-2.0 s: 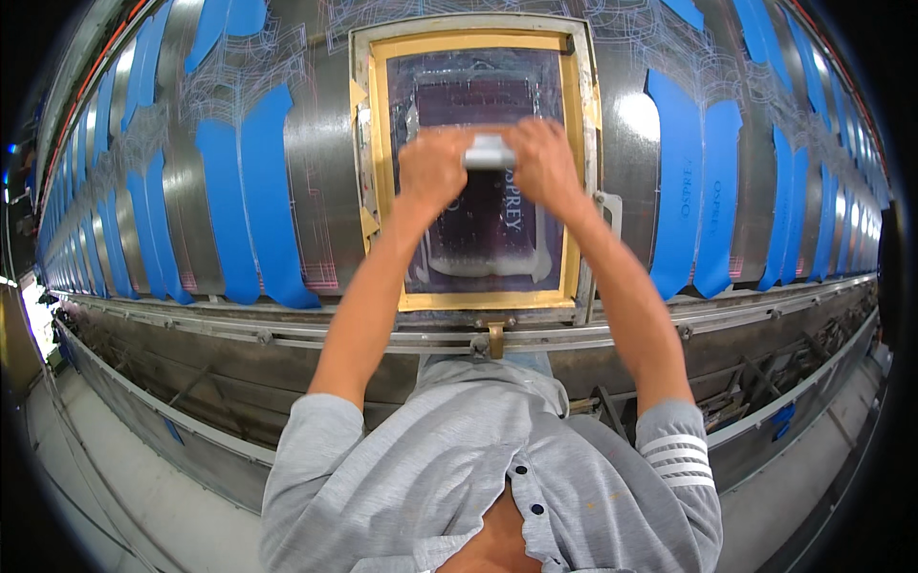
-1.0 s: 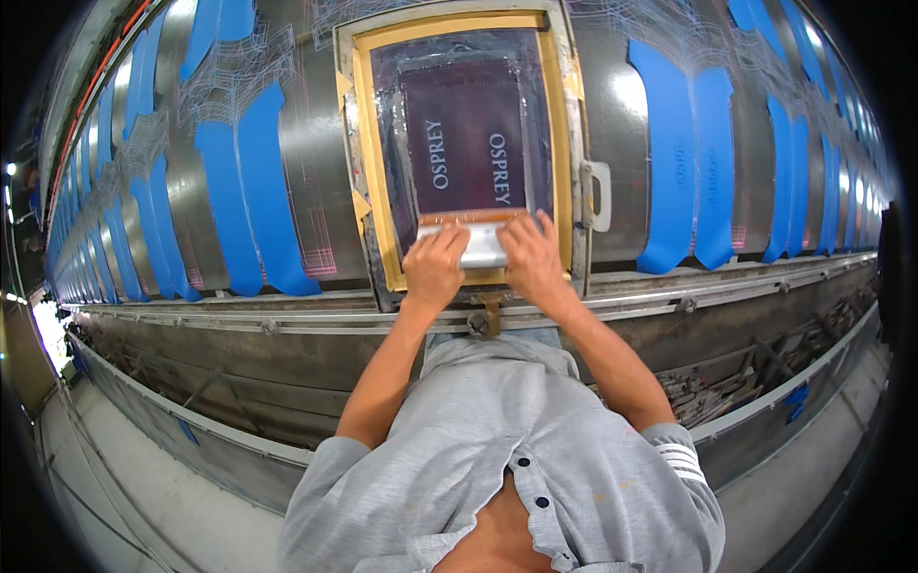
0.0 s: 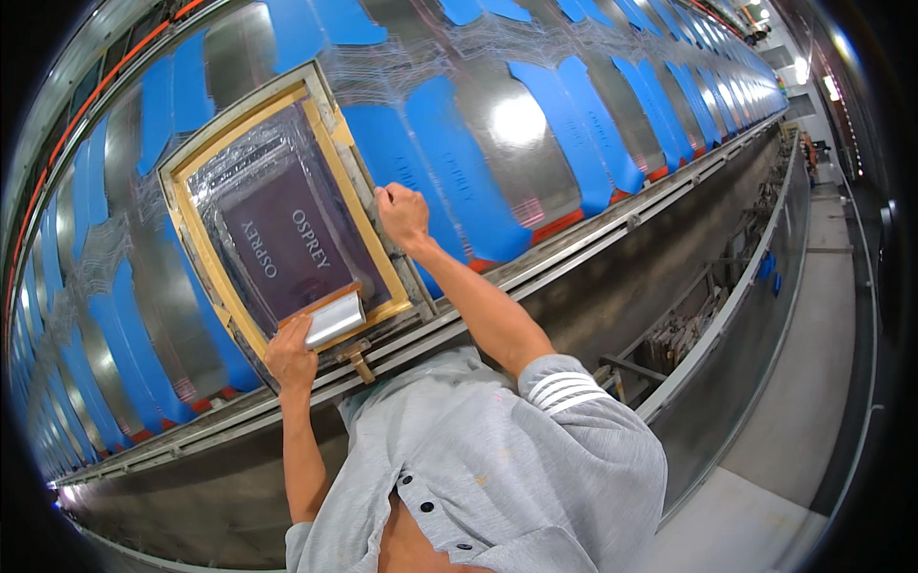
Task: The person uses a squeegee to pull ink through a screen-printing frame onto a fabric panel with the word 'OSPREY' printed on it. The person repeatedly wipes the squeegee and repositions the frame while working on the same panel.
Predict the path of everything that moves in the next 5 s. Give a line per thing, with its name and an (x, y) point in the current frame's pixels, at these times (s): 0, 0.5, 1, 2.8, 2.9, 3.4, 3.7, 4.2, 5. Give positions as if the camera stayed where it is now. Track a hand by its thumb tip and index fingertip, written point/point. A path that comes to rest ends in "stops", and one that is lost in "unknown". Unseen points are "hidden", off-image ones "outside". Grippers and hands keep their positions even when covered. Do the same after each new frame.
metal-handled squeegee with orange blade: (324, 318) (337, 315) (354, 301) (373, 283) (364, 261) (402, 331) (440, 295) (428, 242) (377, 319)
yellow-taped OSPREY screen-printing frame: (284, 229) (302, 234) (333, 239) (354, 259) (354, 259) (354, 259) (390, 217) (390, 166) (328, 227)
left hand: (300, 340)/(306, 318) (312, 335)/(319, 314) (340, 325)/(341, 302) (352, 299)/(361, 287) (341, 279)/(351, 267) (384, 349)/(389, 326) (417, 310)/(417, 297) (417, 261)/(419, 245) (362, 335)/(363, 315)
right hand: (379, 188)/(383, 200) (397, 198)/(401, 206) (435, 197)/(440, 206) (405, 274)/(397, 267) (396, 253)/(389, 248) (435, 328)/(424, 318) (476, 210)/(483, 187) (489, 138)/(491, 149) (437, 176)/(442, 185)

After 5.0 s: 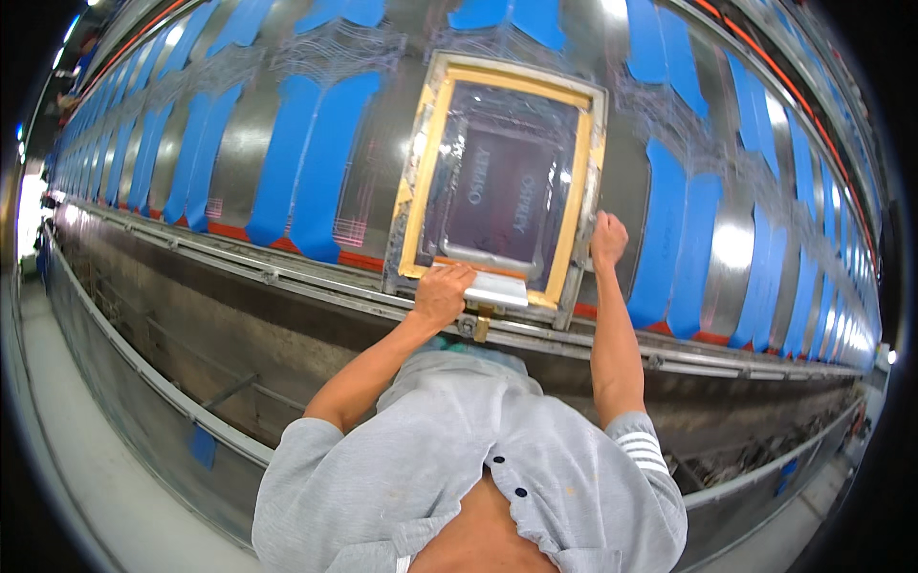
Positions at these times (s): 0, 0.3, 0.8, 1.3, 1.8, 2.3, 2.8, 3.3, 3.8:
metal-handled squeegee with orange blade: (480, 285) (494, 214) (512, 130) (492, 237) (486, 221) (513, 130) (474, 275) (512, 270) (414, 260)
yellow-taped OSPREY screen-printing frame: (499, 183) (495, 175) (495, 175) (495, 175) (495, 175) (495, 175) (495, 175) (520, 194) (438, 174)
left hand: (458, 288)/(472, 274) (469, 221)/(485, 205) (491, 131)/(500, 127) (467, 228)/(484, 224) (457, 224)/(477, 212) (482, 128)/(499, 127) (452, 280)/(468, 266) (489, 274)/(503, 264) (386, 262)/(402, 249)
right hand: (603, 211)/(600, 222) (599, 221)/(597, 228) (536, 148)/(536, 134) (523, 244)/(520, 234) (516, 240)/(510, 223) (538, 144)/(532, 138) (500, 294)/(505, 272) (615, 217)/(610, 230) (537, 202)/(536, 221)

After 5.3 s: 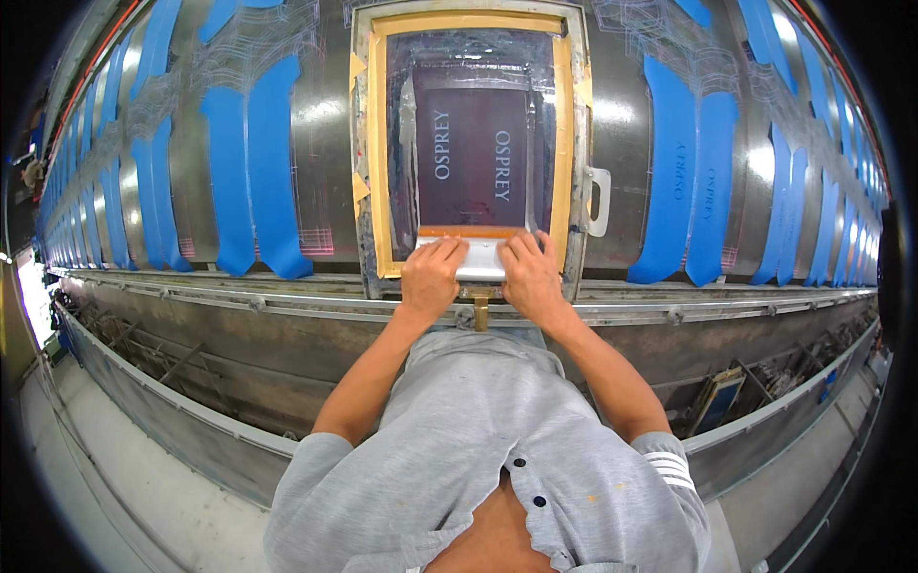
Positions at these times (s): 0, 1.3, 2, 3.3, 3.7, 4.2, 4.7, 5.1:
metal-handled squeegee with orange blade: (476, 254) (481, 138) (509, 242) (653, 275) (665, 189) (655, 21) (673, 222) (655, 80)
yellow-taped OSPREY screen-printing frame: (472, 146) (472, 146) (500, 129) (559, 141) (554, 108) (561, 128) stops
left hand: (450, 254)/(466, 236) (450, 142)/(464, 130) (487, 242)/(499, 229) (629, 289)/(642, 273) (651, 202)/(662, 184) (631, 17)/(635, 15) (653, 214)/(663, 203) (634, 79)/(643, 73)
right hand: (511, 261)/(504, 245) (519, 149)/(507, 133) (623, 145)/(622, 158) (719, 203)/(708, 207) (734, 163)/(727, 173) (677, 34)/(675, 22) (694, 223)/(690, 211) (677, 93)/(671, 86)

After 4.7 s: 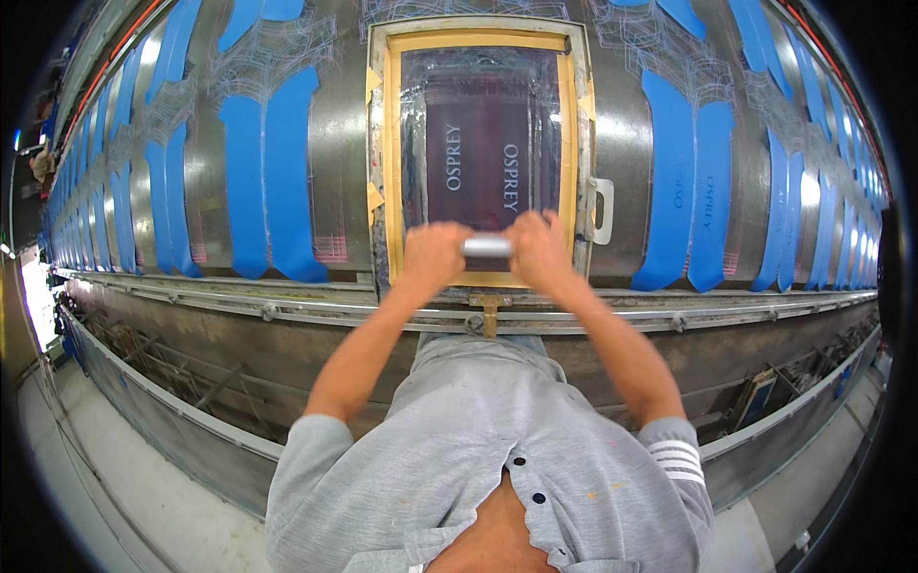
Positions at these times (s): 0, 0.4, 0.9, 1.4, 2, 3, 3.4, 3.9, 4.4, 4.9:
metal-handled squeegee with orange blade: (483, 245) (483, 101) (489, 114) (498, 211) (542, 291) (378, 298) (370, 173) (363, 202) (360, 164) (362, 299)
yellow-taped OSPREY screen-printing frame: (480, 158) (480, 158) (480, 158) (480, 158) (518, 160) (388, 181) (334, 211) stops
left hand: (454, 239)/(471, 227) (455, 108)/(471, 97) (459, 116)/(476, 109) (475, 218)/(491, 201) (524, 294)/(536, 282) (361, 305)/(368, 289) (349, 184)/(361, 172) (339, 216)/(352, 200) (335, 177)/(351, 164) (339, 299)/(352, 283)
right hand: (516, 244)/(510, 232) (512, 108)/(506, 101) (522, 116)/(517, 115) (531, 225)/(523, 205) (648, 200)/(645, 208) (502, 186)/(508, 195) (493, 199)/(511, 194) (388, 214)/(380, 201) (386, 169)/(386, 164) (386, 302)/(379, 290)

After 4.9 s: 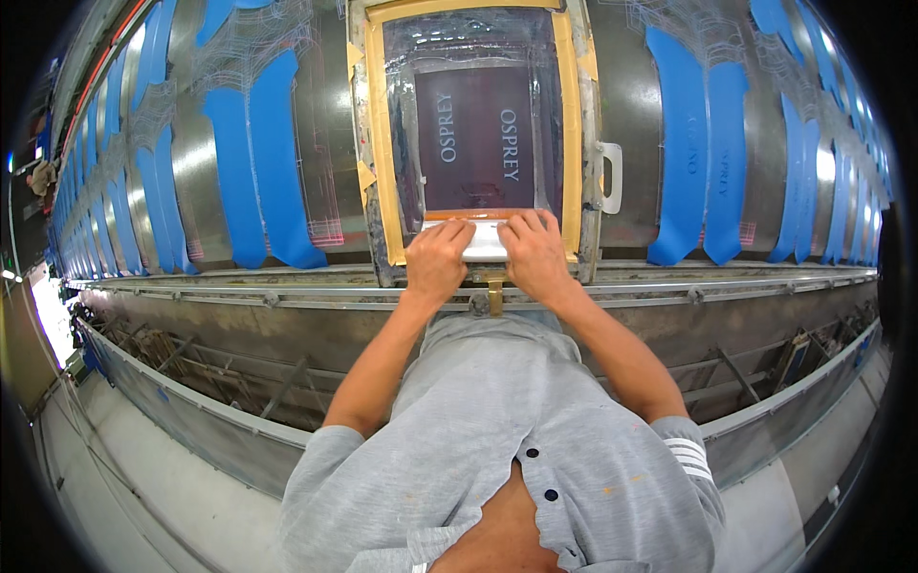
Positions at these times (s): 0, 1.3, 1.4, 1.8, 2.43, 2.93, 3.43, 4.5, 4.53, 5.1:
metal-handled squeegee with orange blade: (483, 236) (507, 207) (554, 216) (424, 201) (418, 210) (445, 57) (450, 241) (451, 102) (453, 89) (452, 243)
yellow-taped OSPREY screen-printing frame: (478, 126) (506, 113) (565, 122) (416, 101) (418, 112) (448, 139) stops
left hand: (453, 239)/(471, 219) (484, 215)/(500, 201) (520, 223)/(537, 208) (400, 213)/(414, 194) (397, 226)/(407, 208) (419, 65)/(429, 56) (425, 248)/(442, 232) (420, 111)/(435, 100) (422, 95)/(435, 85) (433, 237)/(445, 221)
right hand: (513, 239)/(505, 225) (631, 127)/(631, 141) (679, 149)/(674, 166) (544, 112)/(544, 128) (533, 110)/(537, 123) (472, 60)/(478, 38) (481, 250)/(474, 236) (487, 107)/(481, 103) (489, 91)/(482, 87) (477, 240)/(478, 217)

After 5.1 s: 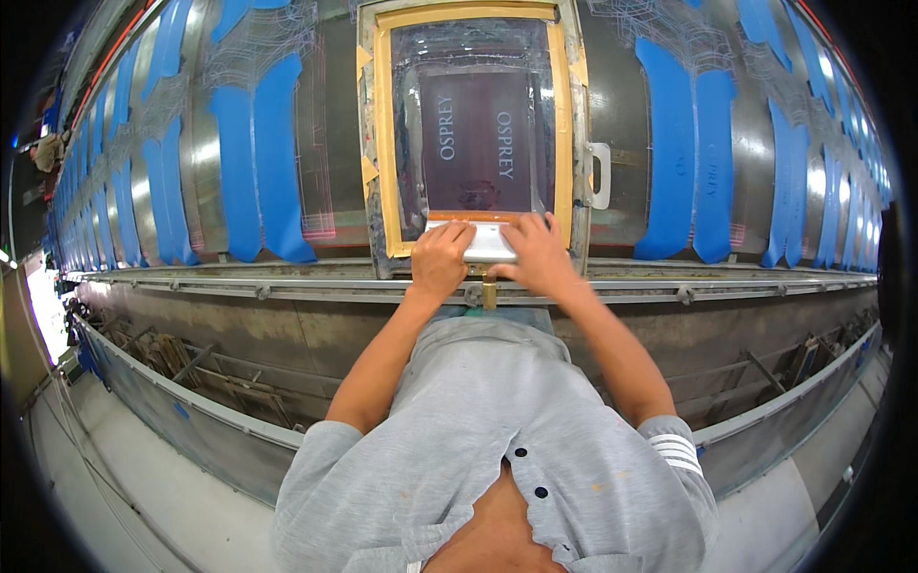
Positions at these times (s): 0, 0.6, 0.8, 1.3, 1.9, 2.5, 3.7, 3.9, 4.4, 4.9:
metal-handled squeegee with orange blade: (480, 238) (514, 211) (495, 217) (633, 249) (496, 175) (434, 145) (431, 241) (430, 173) (439, 33) (437, 197)
yellow-taped OSPREY screen-printing frame: (475, 130) (509, 101) (481, 96) (655, 100) (482, 93) (440, 114) (424, 131) (432, 112) stops
left hand: (459, 231)/(473, 214) (488, 216)/(502, 198) (471, 226)/(480, 206) (607, 242)/(617, 230) (462, 182)/(474, 170) (405, 154)/(421, 137) (410, 246)/(419, 231) (409, 184)/(420, 164) (414, 39)/(425, 33) (410, 198)/(426, 186)
right hand: (507, 235)/(508, 210) (633, 115)/(629, 132) (615, 108)/(613, 129) (785, 172)/(777, 182) (619, 102)/(616, 115) (567, 122)/(567, 133) (548, 122)/(549, 129) (563, 118)/(564, 129) (464, 37)/(463, 26) (466, 200)/(461, 189)

